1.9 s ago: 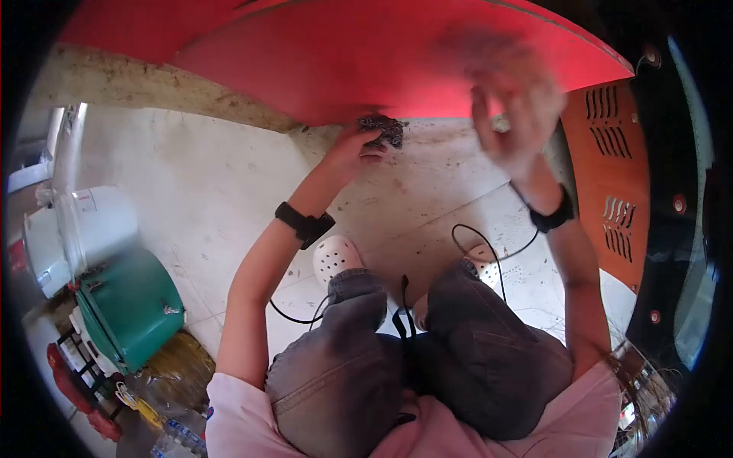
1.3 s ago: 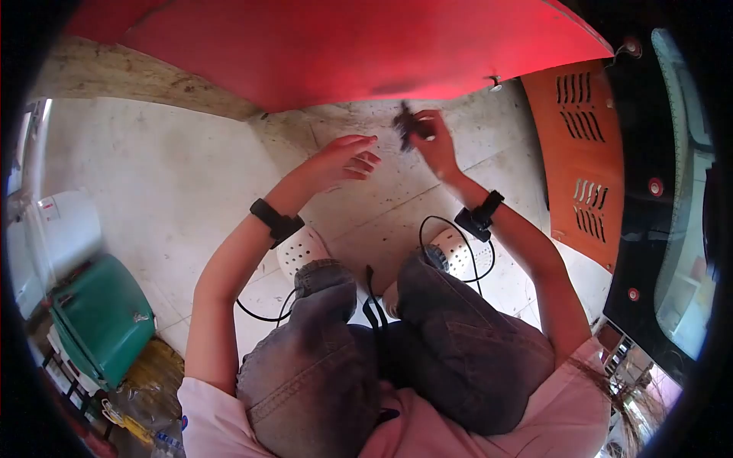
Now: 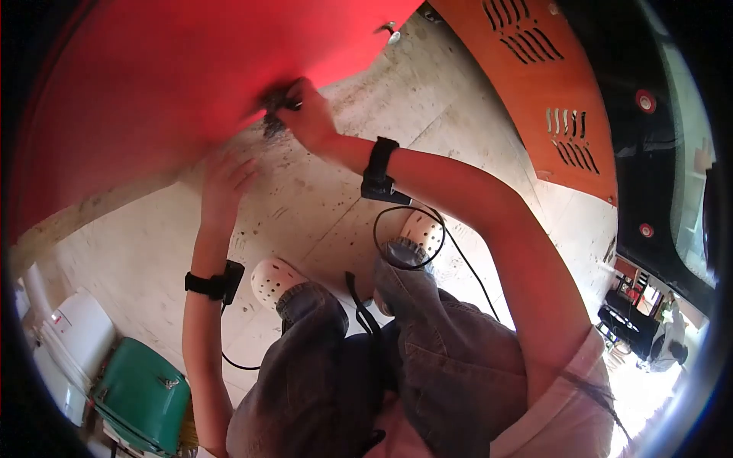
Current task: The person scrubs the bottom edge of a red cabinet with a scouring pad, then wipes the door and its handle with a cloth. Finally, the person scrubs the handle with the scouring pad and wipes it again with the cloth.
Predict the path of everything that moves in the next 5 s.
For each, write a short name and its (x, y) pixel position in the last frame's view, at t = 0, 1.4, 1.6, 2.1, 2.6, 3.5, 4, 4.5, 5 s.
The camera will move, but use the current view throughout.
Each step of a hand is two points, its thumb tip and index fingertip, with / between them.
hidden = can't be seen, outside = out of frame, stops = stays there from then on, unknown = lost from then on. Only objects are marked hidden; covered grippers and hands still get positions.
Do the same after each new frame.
dark steel wool scouring pad: (276, 106) (435, 79) (609, 22) hidden hidden hidden hidden hidden hidden
grey cleaning cloth: hidden hidden hidden hidden hidden (335, 148) (294, 180) (277, 150) (263, 122)
left hand: (223, 165)/(222, 145) (197, 185)/(199, 161) (138, 184)/(142, 152) (111, 275)/(112, 250) (135, 301)/(136, 282) (319, 176)/(318, 121) (276, 175)/(275, 144) (226, 143)/(250, 128) (245, 157)/(258, 114)
right hand: (280, 110)/(295, 95) (439, 92)/(432, 73) (622, 59)/outside unknown

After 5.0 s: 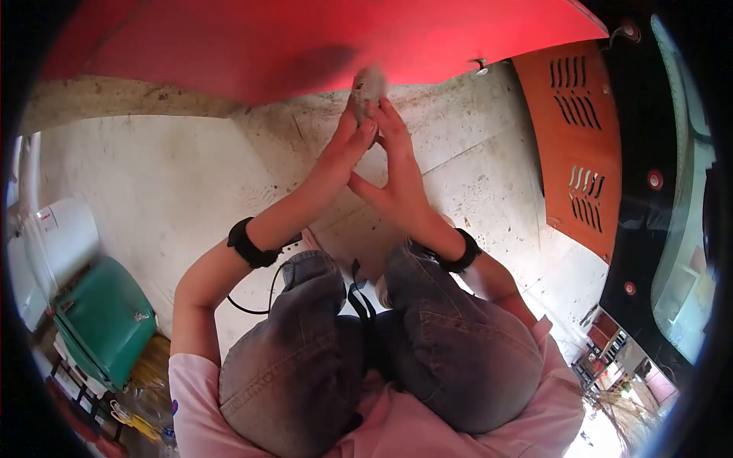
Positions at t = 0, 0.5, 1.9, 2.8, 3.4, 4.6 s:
grey cleaning cloth: (368, 92) (423, 115) (355, 135) (576, 35) outside (591, 96)
left hand: (364, 111)/(367, 83) (304, 98)/(358, 97) (328, 93)/(383, 98) outside outside outside
right hand: (353, 162)/(368, 119) (429, 130)/(444, 107) (386, 132)/(408, 90) (548, 35)/(585, 43) (383, 15)/outside (576, 95)/(601, 102)

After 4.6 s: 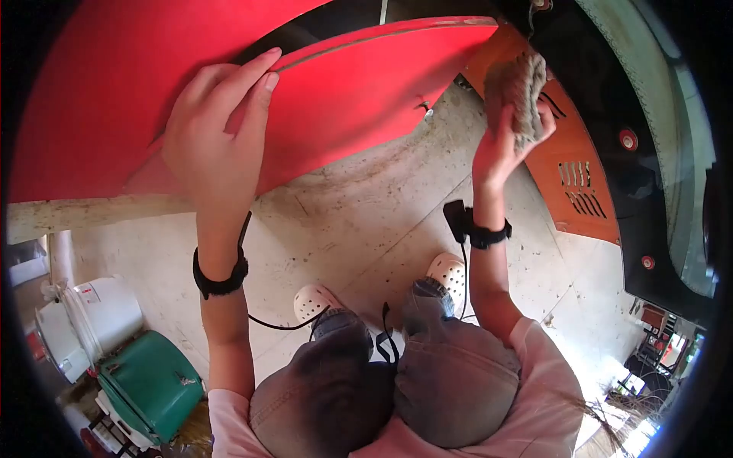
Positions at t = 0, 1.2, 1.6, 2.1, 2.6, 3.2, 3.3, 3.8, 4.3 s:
grey cleaning cloth: (514, 97) (293, 160) (338, 210) (453, 99) (336, 132) (318, 166) (323, 172) (478, 117) (324, 132)
right hand: (499, 105)/(528, 97) (290, 184)/(269, 178) (353, 213)/(335, 190) (434, 116)/(476, 81) (319, 165)/(327, 126) (320, 189)/(300, 176) (329, 196)/(307, 185) (491, 135)/(499, 114) (292, 164)/(289, 146)

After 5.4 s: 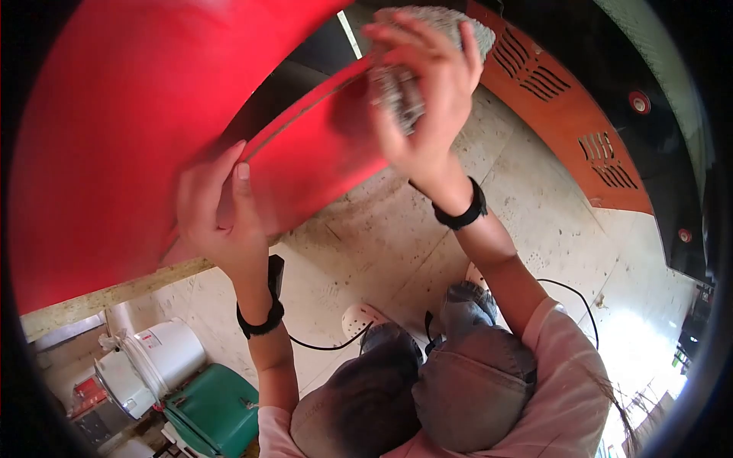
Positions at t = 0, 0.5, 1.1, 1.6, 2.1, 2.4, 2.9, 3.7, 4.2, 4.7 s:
grey cleaning cloth: (421, 60) (385, 67) (407, 177) (326, 227) (137, 336) (230, 176) (226, 189) (196, 286) (152, 297) (167, 261)
left hand: (238, 163)/(235, 145) (235, 165)/(228, 149) (251, 240)/(212, 193) (301, 232)/(319, 197) (153, 349)/(120, 318) (263, 175)/(249, 138) (231, 198)/(220, 179) (202, 314)/(180, 300) (149, 307)/(132, 314) (195, 252)/(167, 240)
right hand: (372, 82)/(388, 62) (357, 96)/(365, 76) (453, 141)/(422, 120) (329, 195)/(327, 174) (350, 101)/(333, 67) (368, 107)/(351, 78) (385, 94)/(356, 73) (384, 96)/(358, 74) (379, 101)/(357, 76) (368, 111)/(359, 80)

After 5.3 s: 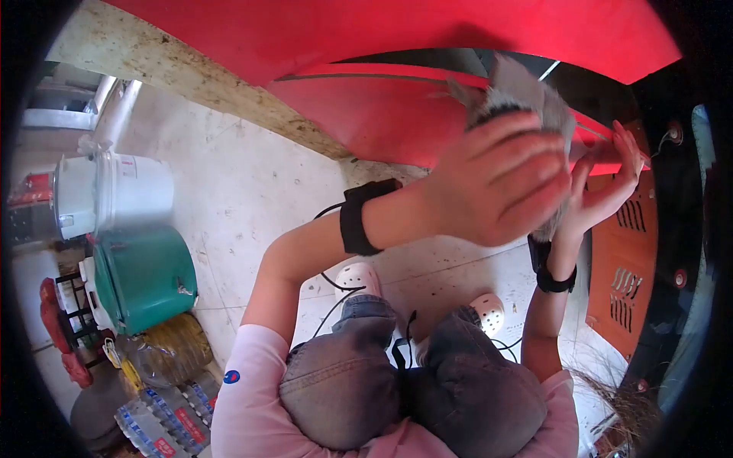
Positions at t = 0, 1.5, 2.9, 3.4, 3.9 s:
grey cleaning cloth: (518, 120) (288, 110) (429, 164) (414, 210) (413, 210)
left hand: (541, 193)/(557, 174) (333, 107)/(262, 98) (430, 191)/(444, 180) (400, 196)/(410, 182) (392, 192)/(408, 173)
right hand: (593, 153)/(617, 136) (596, 147)/(617, 136) (595, 148)/(615, 128) (591, 149)/(614, 132) (453, 224)/(456, 213)

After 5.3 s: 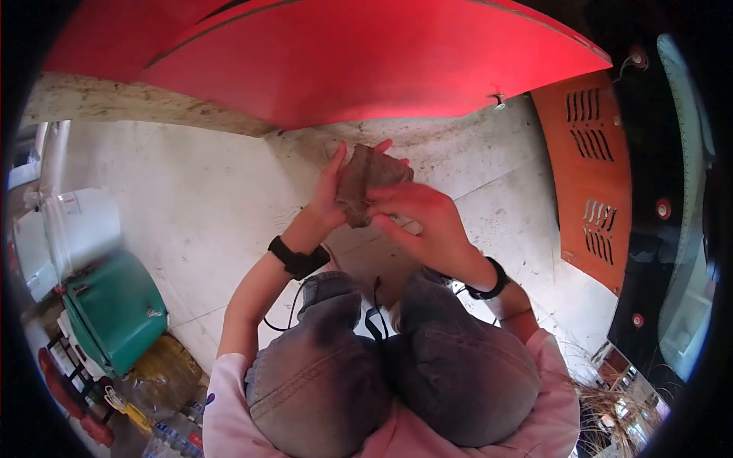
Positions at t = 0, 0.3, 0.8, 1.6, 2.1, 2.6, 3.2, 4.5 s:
grey cleaning cloth: (371, 183) (370, 173) (549, 125) (272, 46) (248, 84) (299, 115) (386, 111) (452, 169)
left hand: (343, 137)/(394, 145) (344, 127)/(386, 137) (231, 160)/(220, 118) (144, 89)/(125, 65) (145, 96)/(122, 74) (141, 102)/(113, 82) (135, 102)/(104, 82) (117, 94)/(72, 79)
right hand: (381, 225)/(376, 192) (362, 209)/(362, 146) (586, 152)/(581, 100) (233, 96)/(217, 53) (233, 120)/(206, 110) (306, 119)/(276, 128) (394, 122)/(373, 115) (479, 149)/(450, 145)

